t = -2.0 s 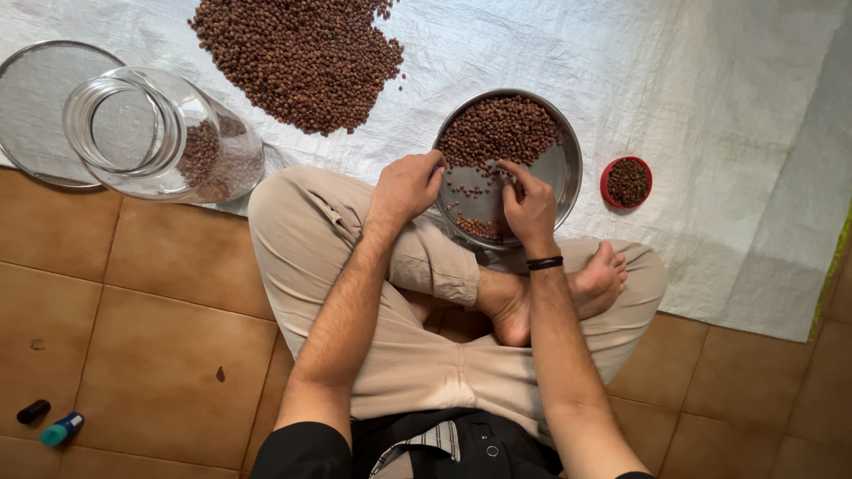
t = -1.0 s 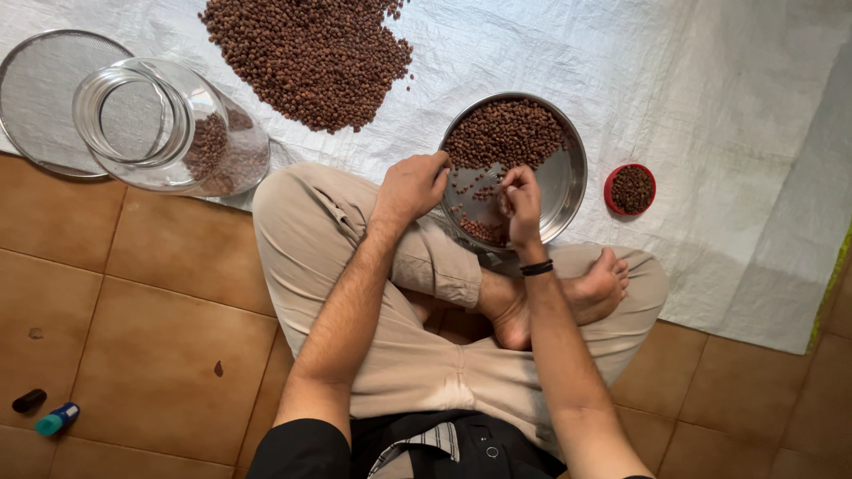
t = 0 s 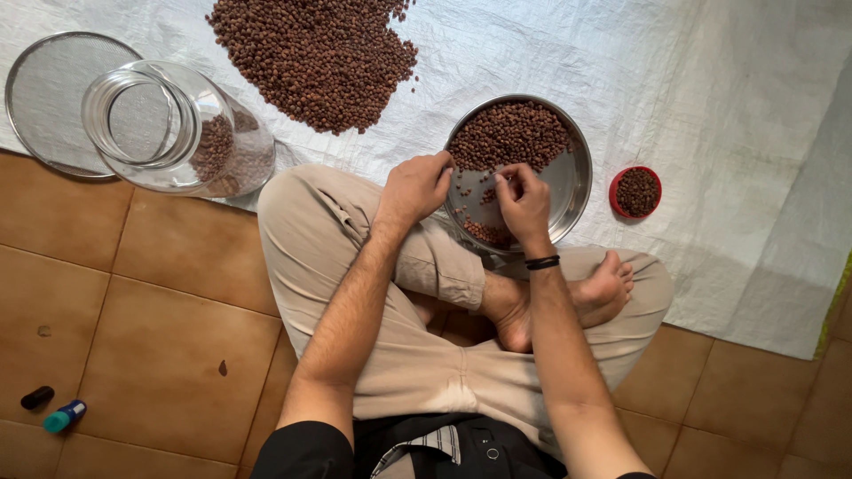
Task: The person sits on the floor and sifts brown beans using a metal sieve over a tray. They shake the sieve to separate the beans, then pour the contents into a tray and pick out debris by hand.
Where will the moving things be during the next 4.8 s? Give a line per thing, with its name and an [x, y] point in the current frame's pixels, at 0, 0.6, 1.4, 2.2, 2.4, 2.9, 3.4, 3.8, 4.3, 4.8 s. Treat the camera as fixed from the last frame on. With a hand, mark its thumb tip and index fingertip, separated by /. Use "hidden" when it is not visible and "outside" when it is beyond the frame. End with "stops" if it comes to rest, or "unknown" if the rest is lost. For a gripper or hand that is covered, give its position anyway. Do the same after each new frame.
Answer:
right hand: [499, 178]/[502, 179] [499, 179]/[515, 181] [476, 206]/[498, 201] [470, 210]/[472, 203] [470, 209]/[469, 204] [471, 213]/[473, 208] [482, 186]/[493, 186] [469, 189]/[494, 194] [461, 198]/[488, 193] [487, 198]/[509, 206]

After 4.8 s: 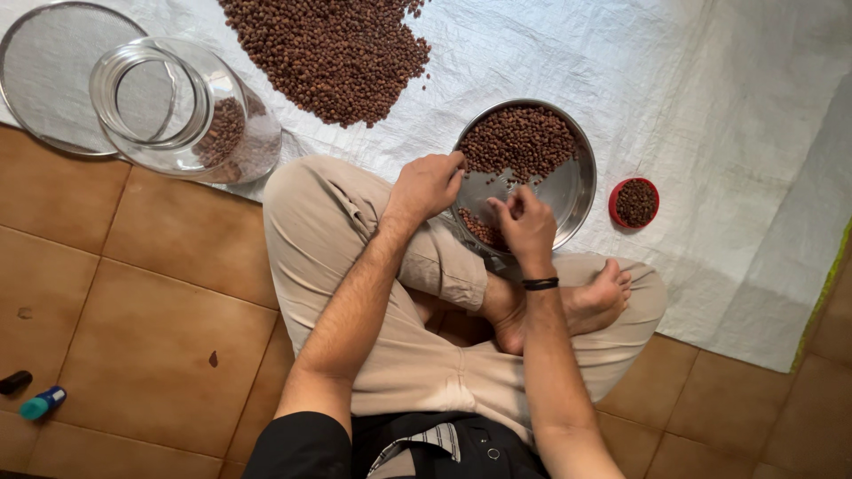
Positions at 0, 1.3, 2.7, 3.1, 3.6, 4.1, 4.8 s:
right hand: [489, 200]/[510, 210] [552, 199]/[544, 182] [574, 193]/[567, 194] [551, 184]/[546, 184] [547, 194]/[544, 183] [529, 186]/[530, 176] [551, 185]/[548, 187]

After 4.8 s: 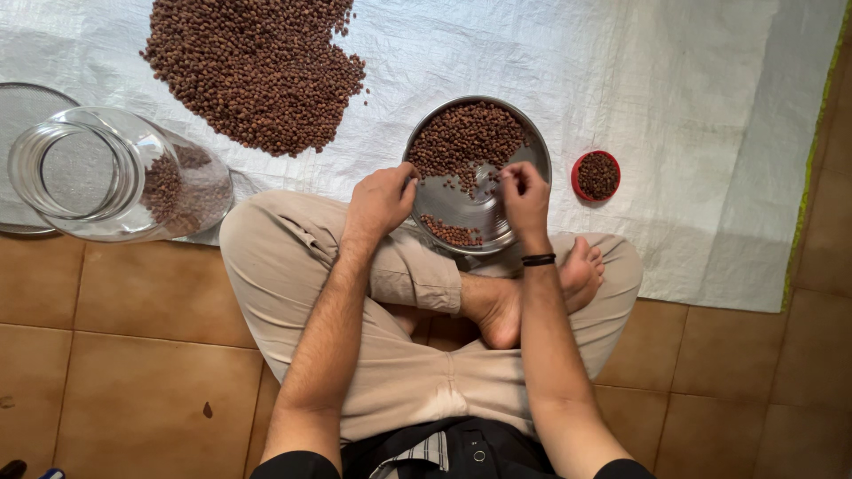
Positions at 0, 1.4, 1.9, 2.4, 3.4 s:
right hand: [506, 172]/[503, 174] [480, 178]/[477, 170] [471, 183]/[469, 176] [508, 171]/[507, 170] [511, 168]/[504, 168]

